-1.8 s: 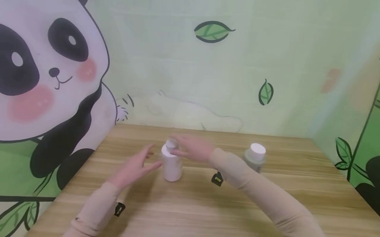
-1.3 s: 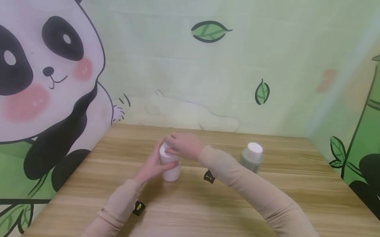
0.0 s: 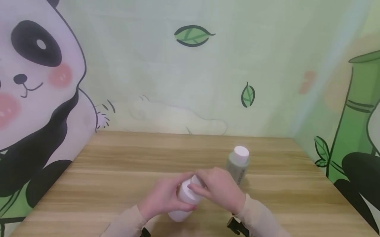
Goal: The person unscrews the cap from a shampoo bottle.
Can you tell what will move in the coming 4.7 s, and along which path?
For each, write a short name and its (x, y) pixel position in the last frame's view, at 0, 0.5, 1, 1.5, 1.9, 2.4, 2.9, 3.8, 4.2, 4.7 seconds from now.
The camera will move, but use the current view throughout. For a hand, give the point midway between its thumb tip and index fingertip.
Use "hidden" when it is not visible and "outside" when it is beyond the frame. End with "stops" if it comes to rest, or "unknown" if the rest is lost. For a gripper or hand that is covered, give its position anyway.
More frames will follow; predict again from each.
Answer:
white bottle's silver-grey cap: (197, 182) (193, 182) (193, 184) (196, 187) (194, 190) (196, 190) (194, 191) stops
left hand: (193, 184) (192, 185) (191, 188) stops
right hand: (191, 179) (186, 179) (183, 181) (189, 181) (187, 186) (187, 182) (188, 186) (188, 189) stops

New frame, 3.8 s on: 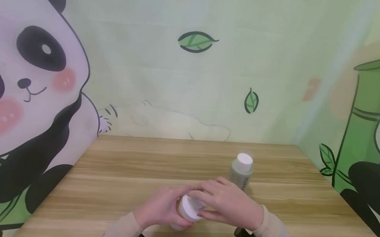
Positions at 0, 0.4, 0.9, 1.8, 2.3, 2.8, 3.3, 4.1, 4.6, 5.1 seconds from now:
right hand: (191, 197) (193, 194) (194, 196) (193, 194) (192, 193) (192, 195) (192, 192) stops

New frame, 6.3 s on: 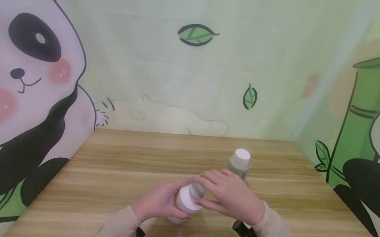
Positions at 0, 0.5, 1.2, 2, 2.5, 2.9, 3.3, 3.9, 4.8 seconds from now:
right hand: (191, 185) (194, 189) (193, 186) (193, 187) (190, 191) (191, 189) (190, 197) (193, 190) (193, 188)

